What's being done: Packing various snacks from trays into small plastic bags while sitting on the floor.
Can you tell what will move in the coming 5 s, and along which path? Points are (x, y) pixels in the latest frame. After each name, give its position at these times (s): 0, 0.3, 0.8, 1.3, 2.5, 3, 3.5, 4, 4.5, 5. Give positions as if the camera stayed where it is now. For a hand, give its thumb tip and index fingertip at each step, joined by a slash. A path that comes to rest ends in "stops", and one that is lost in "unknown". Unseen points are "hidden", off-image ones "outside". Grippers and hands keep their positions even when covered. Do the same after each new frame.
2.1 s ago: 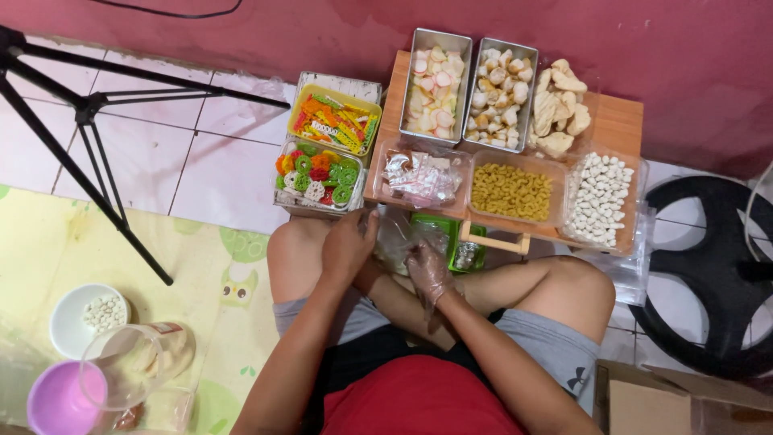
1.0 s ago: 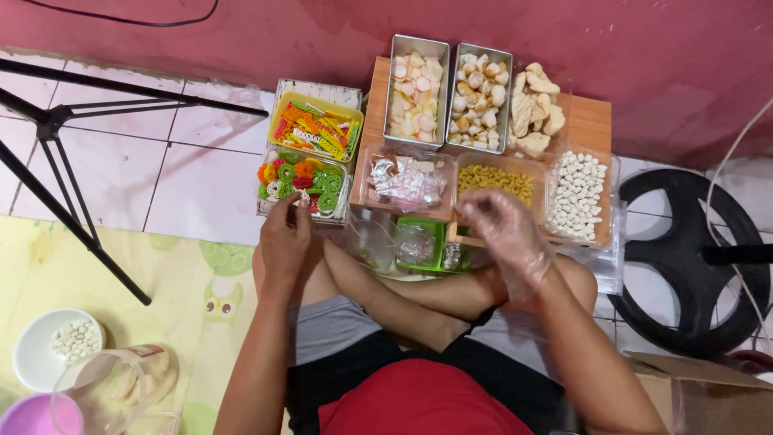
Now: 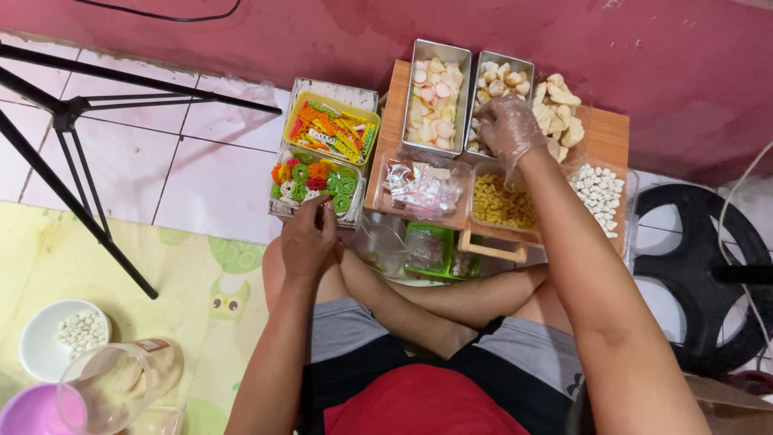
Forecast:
handful of round white-brown snacks: hidden hidden (486, 132) (476, 159) hidden hidden hidden hidden hidden hidden
handful of round white-brown snacks: hidden hidden hidden hidden hidden hidden hidden (480, 130) (379, 242) hidden
left hand: (330, 204)/(329, 197) (331, 205)/(330, 198) (336, 208)/(336, 202) (360, 246)/(370, 224) (363, 248)/(358, 242) (364, 243)/(362, 238) (365, 242)/(358, 239) (365, 242)/(356, 239) stops
right hand: (481, 126)/(479, 115) (490, 130)/(484, 122) (481, 145)/(482, 129) (467, 167)/(463, 149) (384, 245)/(379, 232) (524, 131)/(529, 120) (475, 134)/(476, 125) (475, 139)/(480, 125) (378, 241)/(381, 234) (522, 137)/(524, 138)

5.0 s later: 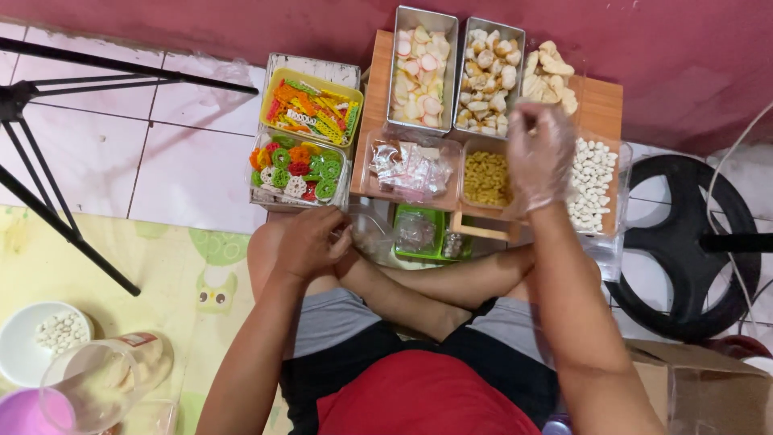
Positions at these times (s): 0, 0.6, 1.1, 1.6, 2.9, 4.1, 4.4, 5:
clear plastic bag of mixed snacks: (372, 236) (373, 235) (374, 236) (366, 239) (447, 236) (459, 236) (454, 229) (451, 228)
large beige cracker piece: hidden (544, 88) (403, 206) (364, 228) (464, 242) (453, 248) (447, 241) (443, 236)
left hand: (354, 229)/(340, 230) (352, 229)/(342, 226) (356, 231)/(345, 227) (356, 231)/(342, 231) (378, 226)/(391, 211) (412, 227)/(415, 227) (410, 227)/(414, 229) (414, 230)/(415, 219)
right hand: (513, 110)/(516, 110) (542, 103)/(547, 97) (409, 212)/(412, 207) (369, 230)/(369, 206) (520, 253)/(513, 244) (505, 234)/(508, 237) (503, 229)/(504, 230) (496, 225)/(497, 226)

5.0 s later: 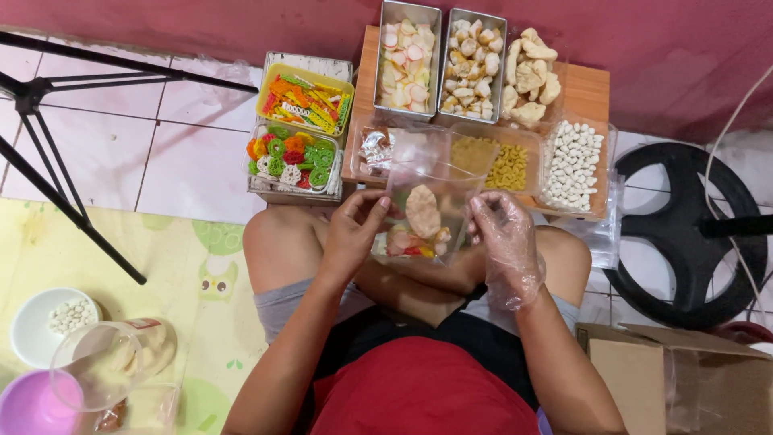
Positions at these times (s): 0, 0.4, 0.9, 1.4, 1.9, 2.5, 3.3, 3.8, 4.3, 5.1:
clear plastic bag of mixed snacks: (430, 203) (421, 206) (382, 218) (371, 214) (368, 216) (367, 206) stops
bunch of small clear pouches: hidden hidden hidden (446, 229) (446, 229) hidden hidden hidden hidden (415, 232)
left hand: (393, 203)/(395, 194) (384, 204)/(386, 197) (346, 213)/(349, 207) (351, 197)/(341, 196) (342, 194)/(336, 197) (342, 191)/(334, 185) stops
right hand: (474, 200)/(476, 201) (468, 205)/(470, 205) (409, 228)/(412, 226) (391, 223)/(393, 220) (388, 228)/(389, 222) (415, 227)/(419, 225) (412, 220)/(430, 226) (421, 220)/(432, 221) (410, 235)/(417, 235) (417, 228)/(413, 224)

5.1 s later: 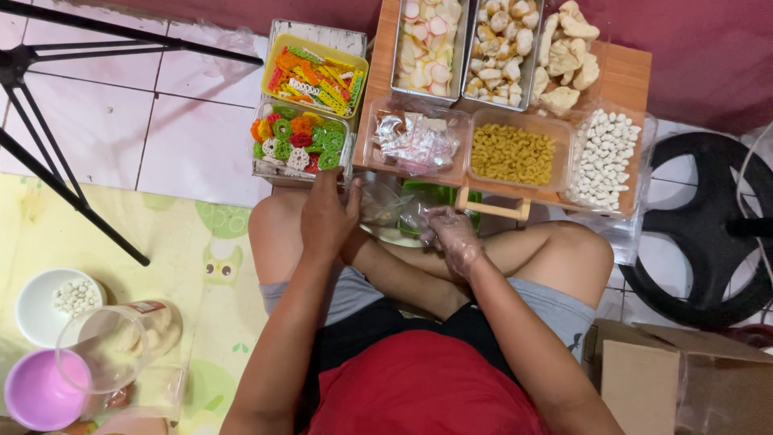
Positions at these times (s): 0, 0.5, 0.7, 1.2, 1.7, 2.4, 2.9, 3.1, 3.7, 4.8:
small clear plastic pouch: (417, 217) (434, 225) (439, 230) (426, 231) (415, 214) (428, 218) (437, 222) (436, 222) (434, 227) (444, 227)
bunch of small clear pouches: (426, 226) (442, 239) (446, 243) (429, 248) hidden hidden hidden hidden hidden hidden
left hand: (355, 182)/(343, 170) (427, 222)/(425, 211) (431, 220)/(436, 211) (419, 224)/(425, 217) (387, 206)/(387, 197) (403, 221)/(399, 206) (431, 224)/(434, 218) (429, 222)/(433, 218) (429, 223)/(431, 221) (447, 245)/(443, 210)
right hand: (428, 221)/(424, 216) (445, 222)/(444, 213) (447, 216)/(444, 215) (427, 222)/(424, 227) (430, 217)/(429, 223) (452, 225)/(453, 220) (447, 230)/(449, 225) (445, 228)/(447, 224) (438, 233)/(437, 227) (440, 245)/(437, 237)

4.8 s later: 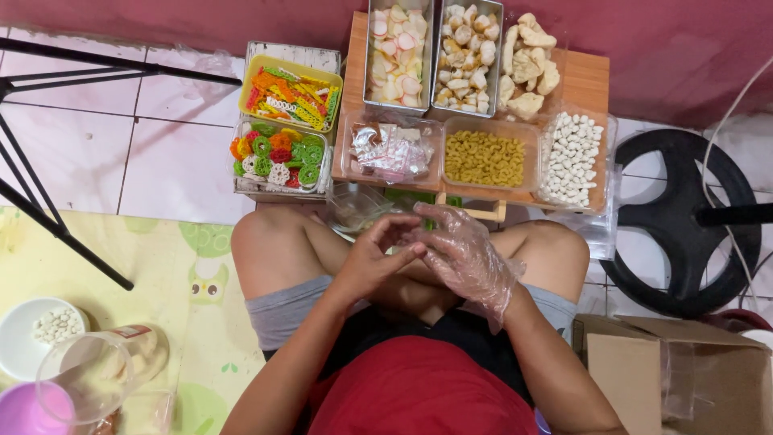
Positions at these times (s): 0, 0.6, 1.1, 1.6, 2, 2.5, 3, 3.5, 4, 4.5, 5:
small clear plastic pouch: (419, 232) (456, 199) (482, 177) (471, 153) (474, 156) (481, 157) (483, 156) stops
left hand: (424, 250)/(418, 216) (458, 224)/(458, 189) (478, 198)/(483, 166) (481, 171)/(479, 140) (486, 173)/(483, 143) stops
right hand: (415, 249)/(412, 242) (458, 214)/(458, 214) (481, 193)/(495, 200) (510, 158)/(510, 147) (471, 172)/(474, 155) (498, 154)/(497, 139) (516, 152)/(511, 136) (516, 144)/(514, 128) (511, 154)/(506, 133) (517, 146)/(509, 129) (516, 146)/(506, 132)

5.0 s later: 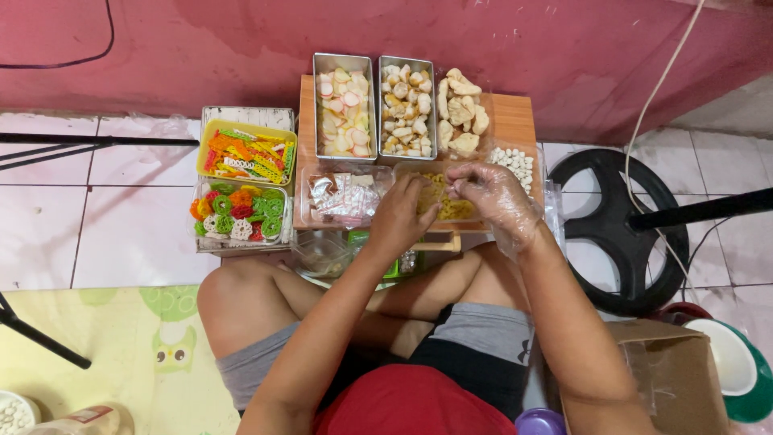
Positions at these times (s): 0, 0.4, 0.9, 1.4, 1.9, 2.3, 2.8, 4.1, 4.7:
right hand: (453, 187)/(444, 175) (452, 198)/(444, 184) (465, 191)/(444, 177) (454, 182)/(442, 171) (443, 189)/(441, 180) (441, 212)/(442, 198) (446, 190)/(446, 184) (451, 188)/(441, 178) (449, 189)/(436, 179)

